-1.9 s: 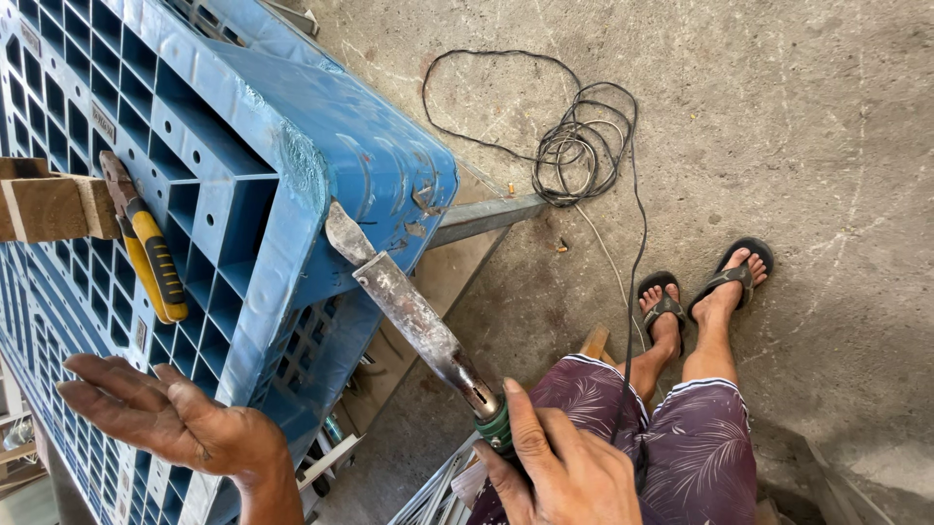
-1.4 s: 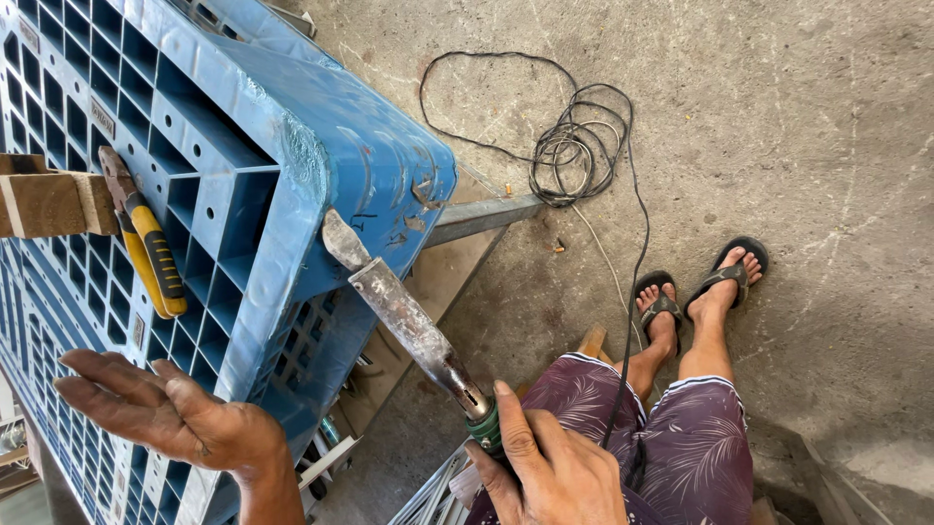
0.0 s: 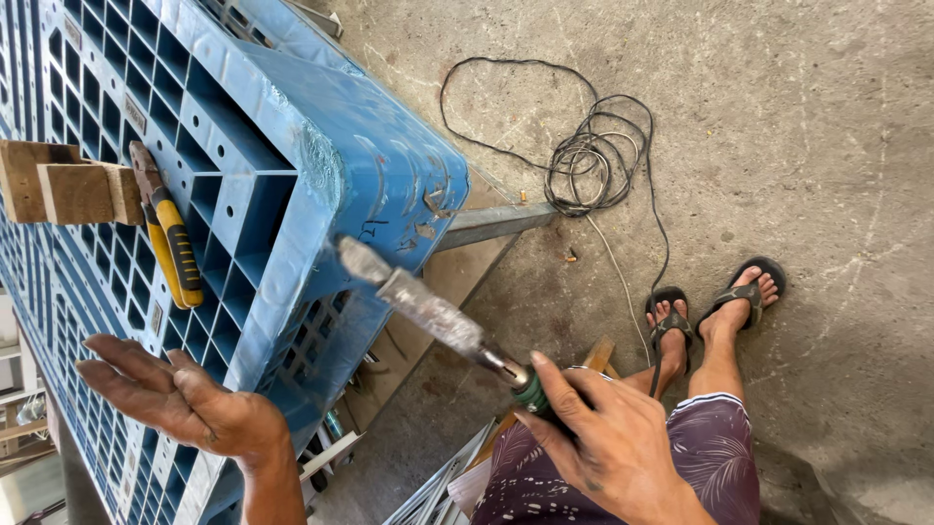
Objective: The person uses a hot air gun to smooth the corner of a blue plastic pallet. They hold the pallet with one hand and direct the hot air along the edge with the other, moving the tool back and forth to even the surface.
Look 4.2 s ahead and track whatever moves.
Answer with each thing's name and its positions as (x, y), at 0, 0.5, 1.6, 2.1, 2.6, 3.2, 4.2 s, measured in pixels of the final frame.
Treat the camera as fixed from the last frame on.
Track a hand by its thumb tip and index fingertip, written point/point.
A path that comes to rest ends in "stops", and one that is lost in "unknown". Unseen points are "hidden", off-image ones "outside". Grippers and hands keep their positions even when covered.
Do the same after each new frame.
green-handled soldering iron: (460, 335) (467, 333) hidden hidden hidden (626, 219) (581, 156)
left hand: (179, 369)/(94, 369) (179, 379)/(90, 380) (225, 402)/(163, 385) (218, 399)/(175, 373) (233, 395)/(198, 372) (238, 376)/(188, 358) (287, 410)/(225, 421)

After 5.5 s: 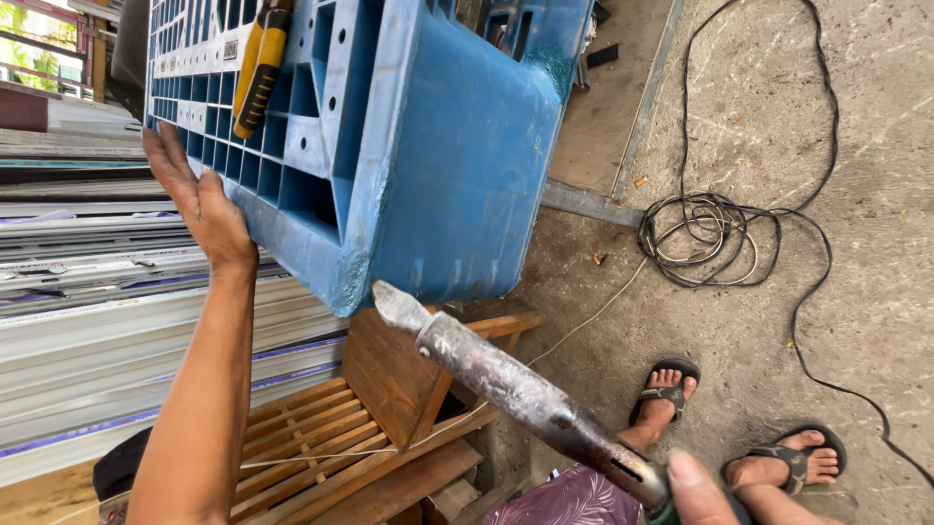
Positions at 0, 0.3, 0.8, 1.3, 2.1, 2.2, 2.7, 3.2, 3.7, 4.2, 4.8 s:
green-handled soldering iron: (552, 417) (635, 466) outside (583, 361) (529, 368) (517, 368) (547, 353) (569, 368) (552, 383) (531, 373) (425, 459)
left hand: (214, 177)/(152, 133) (235, 176)/(173, 133) (204, 167)/(152, 123) (217, 177)/(164, 139) (215, 159)/(174, 124) (213, 158)/(177, 122) (213, 152)/(182, 117) (214, 152)/(182, 119) (220, 154)/(185, 120) (217, 152)/(180, 121) (212, 152)/(169, 123)
right hand: (695, 478)/(723, 424) (706, 511)/(742, 460) outside (571, 429)/(593, 392) (507, 414)/(527, 396) (499, 414)/(516, 395) (518, 396)/(540, 378) (544, 425)/(568, 397) (525, 436)/(548, 416) (501, 417)/(525, 403) outside

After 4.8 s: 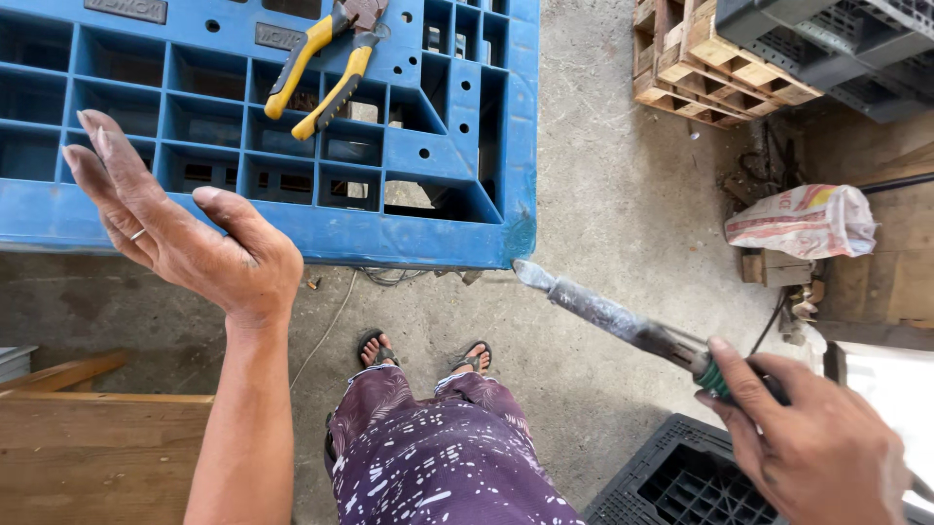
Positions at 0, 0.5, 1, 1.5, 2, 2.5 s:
green-handled soldering iron: (642, 334) (671, 316) (667, 303) (666, 256) (660, 208) hidden
left hand: (192, 190)/(104, 136) (202, 189)/(115, 141) (203, 192)/(117, 137) (194, 191)/(99, 130) (346, 477)/(315, 486) outside
right hand: (716, 414)/(715, 351) (758, 391)/(742, 317) (748, 373)/(734, 305) (751, 318)/(734, 259) (663, 244)/(671, 237) unknown

